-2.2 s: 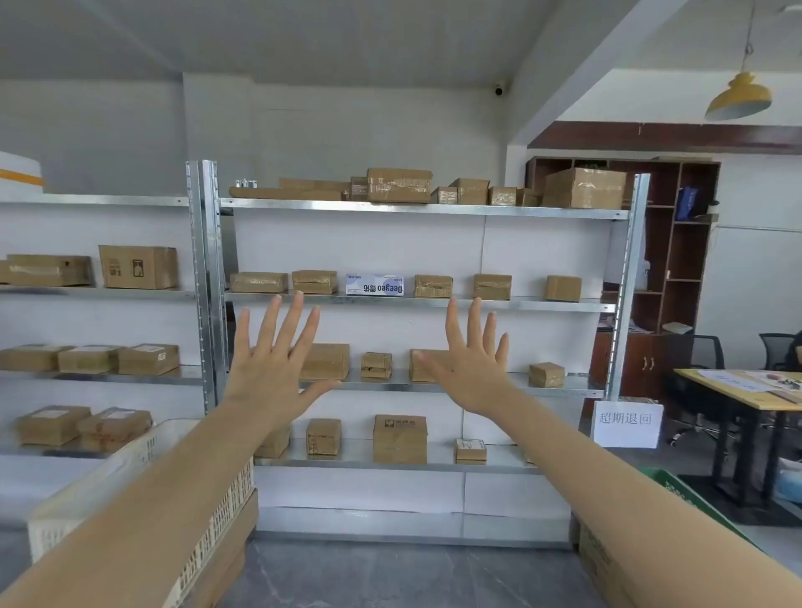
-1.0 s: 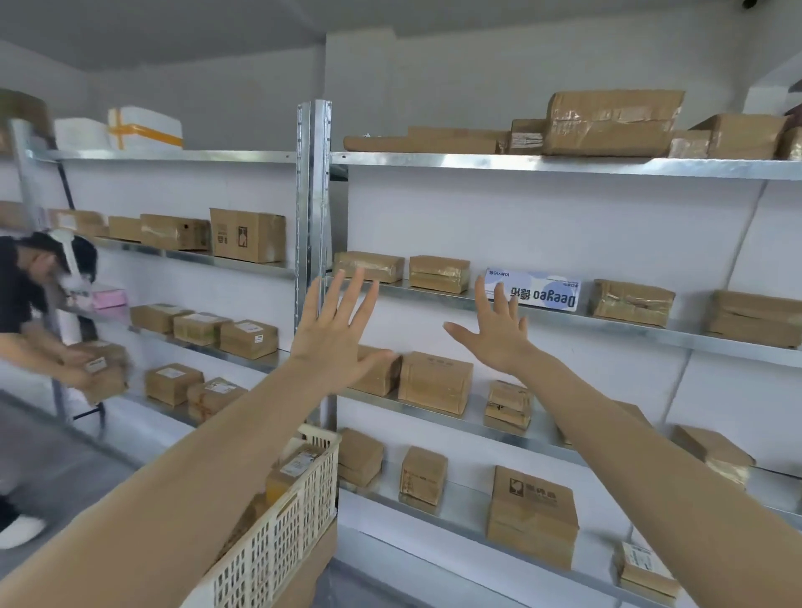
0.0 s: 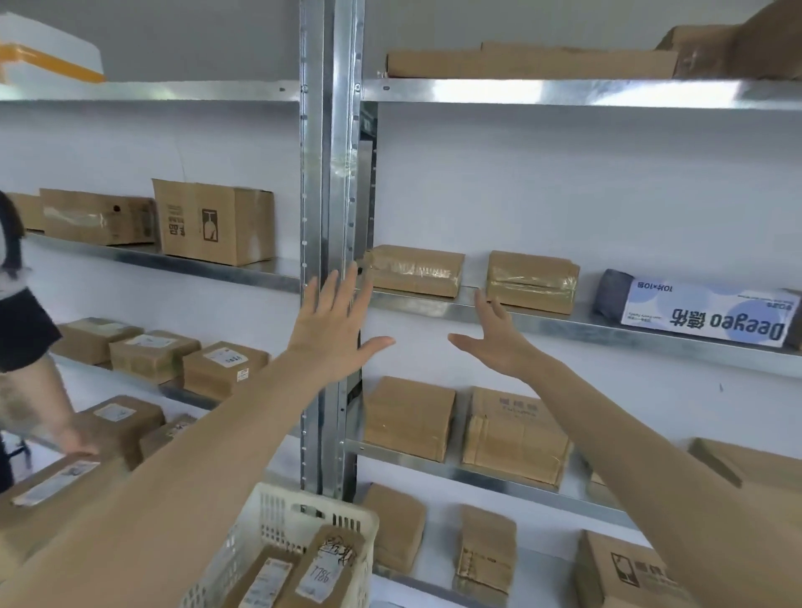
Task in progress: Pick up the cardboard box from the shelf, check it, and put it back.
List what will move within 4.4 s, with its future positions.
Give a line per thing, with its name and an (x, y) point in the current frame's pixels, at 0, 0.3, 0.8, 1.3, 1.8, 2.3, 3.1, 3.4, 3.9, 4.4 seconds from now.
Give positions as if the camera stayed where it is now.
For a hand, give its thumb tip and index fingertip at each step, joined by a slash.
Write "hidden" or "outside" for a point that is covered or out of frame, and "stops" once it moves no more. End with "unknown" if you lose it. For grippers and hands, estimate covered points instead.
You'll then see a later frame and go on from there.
flat cardboard box with red lettering: (416, 271) (416, 271) (416, 271) (417, 267) (449, 214) (451, 202) (462, 191) (463, 188) (450, 208) (445, 212)
left hand: (391, 332)/(369, 271) (397, 303)/(378, 257) (419, 245)/(393, 225) (403, 230)/(376, 242) (409, 199)/(393, 217) (415, 180)/(427, 220) (451, 194)/(456, 199) (448, 196)/(449, 192) (416, 174)/(402, 173) (407, 192)/(398, 192)
right hand: (447, 333)/(475, 284) (442, 294)/(467, 269) (450, 247)/(463, 257) (445, 253)/(440, 266) (464, 216)/(500, 190) (454, 239)/(491, 181) (490, 226)/(456, 238) (490, 221)/(465, 230) (477, 237)/(478, 210) (501, 213)/(487, 227)

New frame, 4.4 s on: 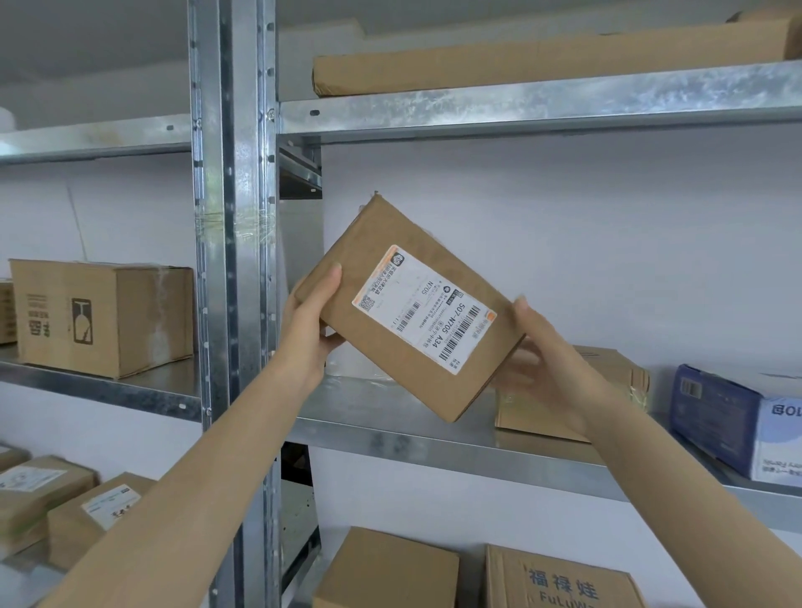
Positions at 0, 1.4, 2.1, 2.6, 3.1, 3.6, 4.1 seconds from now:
flat cardboard box with red lettering: (407, 307) (382, 357) (377, 374) stops
taped cardboard box with round logo: (583, 395) (583, 395) (583, 395) (567, 391) (565, 366) (559, 344) (582, 330)
left hand: (344, 268)/(340, 265) (335, 323)/(307, 330) (374, 323)/(337, 298) (535, 345)/(496, 335) (502, 301)/(498, 325) (478, 293)/(486, 313) (518, 298)/(511, 327)
right hand: (513, 297)/(488, 315) (426, 386)/(442, 335) (427, 386)/(449, 329) (607, 373)/(625, 371) (645, 338)/(623, 359) (635, 322)/(594, 349) (593, 369)/(627, 314)

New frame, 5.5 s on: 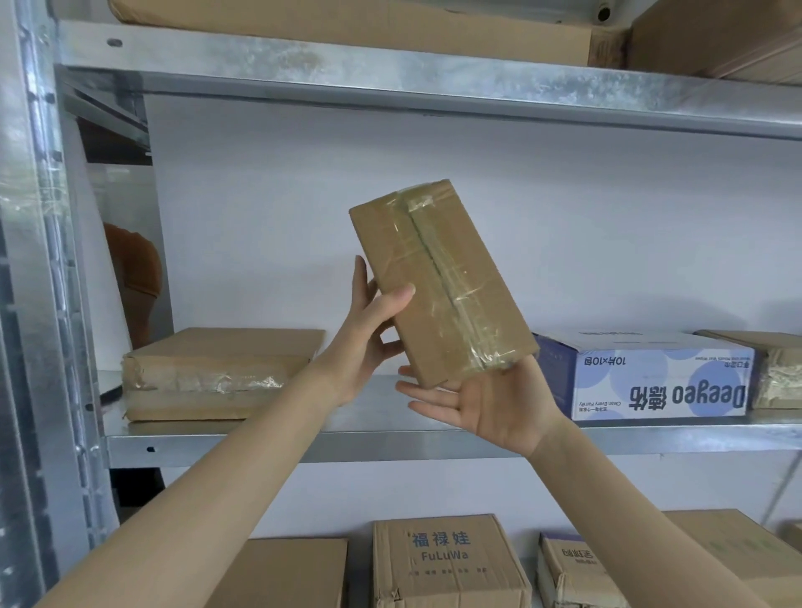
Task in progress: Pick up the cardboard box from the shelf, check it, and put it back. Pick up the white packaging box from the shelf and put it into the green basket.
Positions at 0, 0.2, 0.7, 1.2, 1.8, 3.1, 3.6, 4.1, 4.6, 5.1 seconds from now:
taped cardboard box with round logo: (442, 283) (441, 275) (432, 301) (433, 309) (436, 358) (546, 374) stops
white and blue Deeyeo box: (648, 375) (648, 375) (648, 375) (648, 375) (648, 375) (700, 373) (776, 361) outside (796, 316) (777, 318)
left hand: (415, 294)/(382, 257) (412, 277)/(355, 250) (411, 308)/(403, 277) (416, 327)/(361, 242) (402, 337)/(380, 299) (615, 350)/(558, 334) (633, 311)/(574, 301) (630, 297)/(579, 264) (743, 329)/(615, 307) (704, 345)/(603, 300)
right hand: (477, 329)/(418, 351) (500, 309)/(452, 313) (472, 340)/(453, 315) (497, 320)/(462, 324) (463, 378)/(487, 321) (732, 356)/(720, 386) (796, 325)/(746, 348) (795, 331)/(777, 348) outside/(708, 335) (789, 375)/(731, 323)

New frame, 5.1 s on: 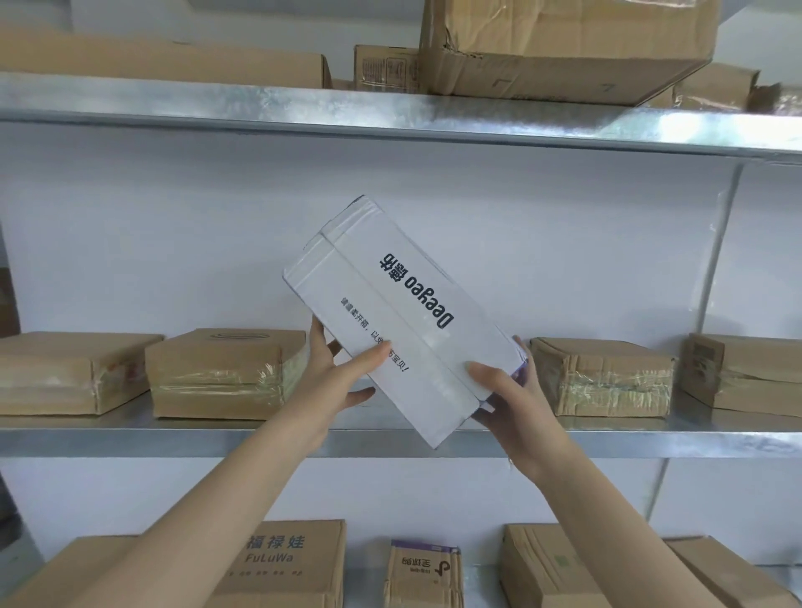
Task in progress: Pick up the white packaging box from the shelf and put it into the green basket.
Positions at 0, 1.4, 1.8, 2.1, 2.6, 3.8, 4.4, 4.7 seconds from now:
white and blue Deeyeo box: (405, 320) (427, 349) (419, 338) (428, 307) (437, 330) outside outside outside
left hand: (392, 347)/(349, 306) (349, 303)/(387, 324) (363, 298)/(388, 318) (388, 346)/(381, 292) (389, 376)/(376, 297) outside outside outside
right hand: (468, 377)/(488, 329) (485, 338)/(421, 356) (472, 353)/(440, 362) (488, 374)/(453, 341) (477, 383)/(450, 355) outside unknown

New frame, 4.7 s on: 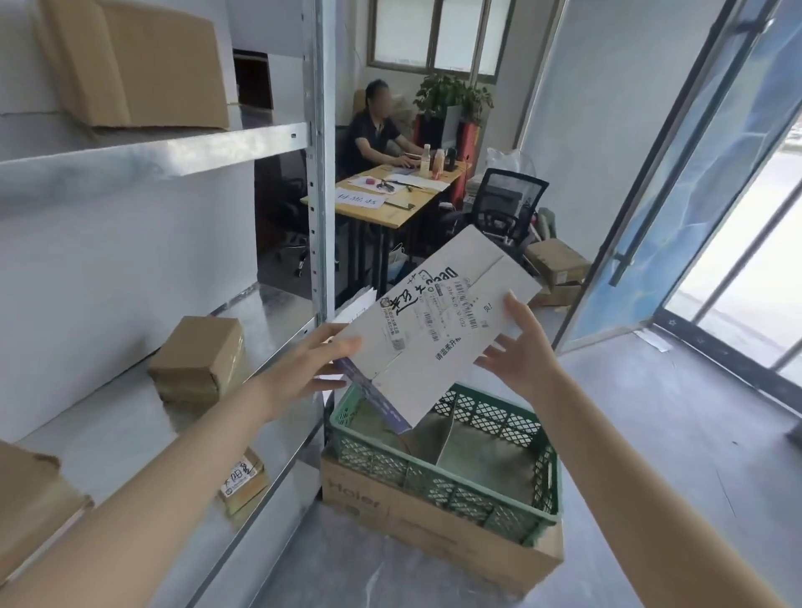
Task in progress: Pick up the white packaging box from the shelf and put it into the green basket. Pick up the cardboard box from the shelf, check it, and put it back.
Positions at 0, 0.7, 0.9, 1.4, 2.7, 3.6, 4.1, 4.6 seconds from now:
white and blue Deeyeo box: (436, 326) (404, 348) (403, 368) (393, 389) (386, 379) hidden hidden hidden
left hand: (363, 346)/(367, 335) (379, 343)/(377, 351) (389, 356)/(383, 360) (385, 381)/(381, 383) (383, 375)/(382, 367) unknown
right hand: (496, 297)/(484, 310) (419, 340)/(429, 344) (414, 360)/(426, 366) (403, 385)/(403, 389) (400, 360)/(409, 349) unknown

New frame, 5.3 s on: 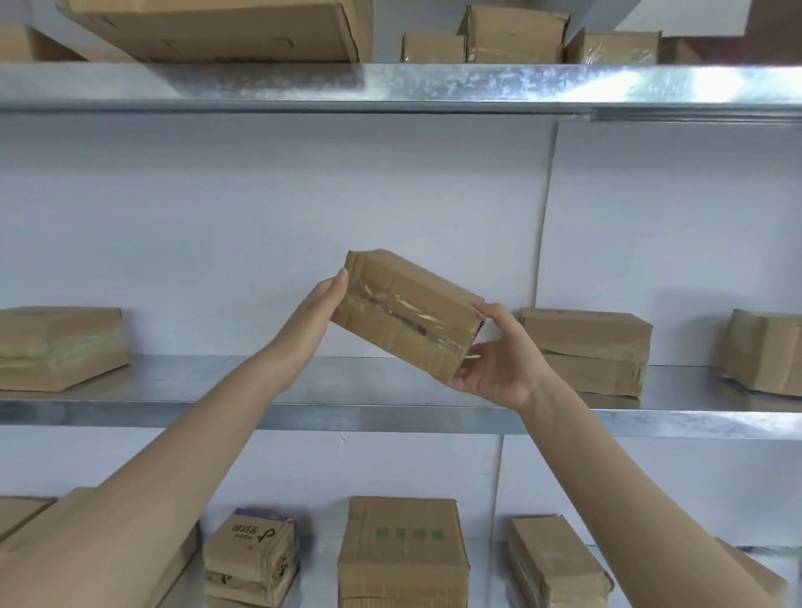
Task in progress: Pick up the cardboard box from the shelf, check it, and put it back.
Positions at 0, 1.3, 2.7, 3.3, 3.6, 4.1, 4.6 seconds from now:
small taped cardboard box marked 7786: (407, 315) (411, 298) (418, 286) (421, 293) (415, 308) (406, 339) (397, 357)
left hand: (345, 266)/(358, 274) (406, 280)/(354, 258) (398, 293)/(347, 280) (343, 262)/(328, 254) (344, 260)/(359, 278) (356, 276)/(359, 317) (353, 293)/(332, 288)
right hand: (467, 304)/(445, 334) (491, 305)/(412, 338) (426, 341)/(519, 300) (462, 328)/(449, 315) (441, 359)/(456, 298) (435, 333)/(462, 301) (429, 329)/(475, 285)

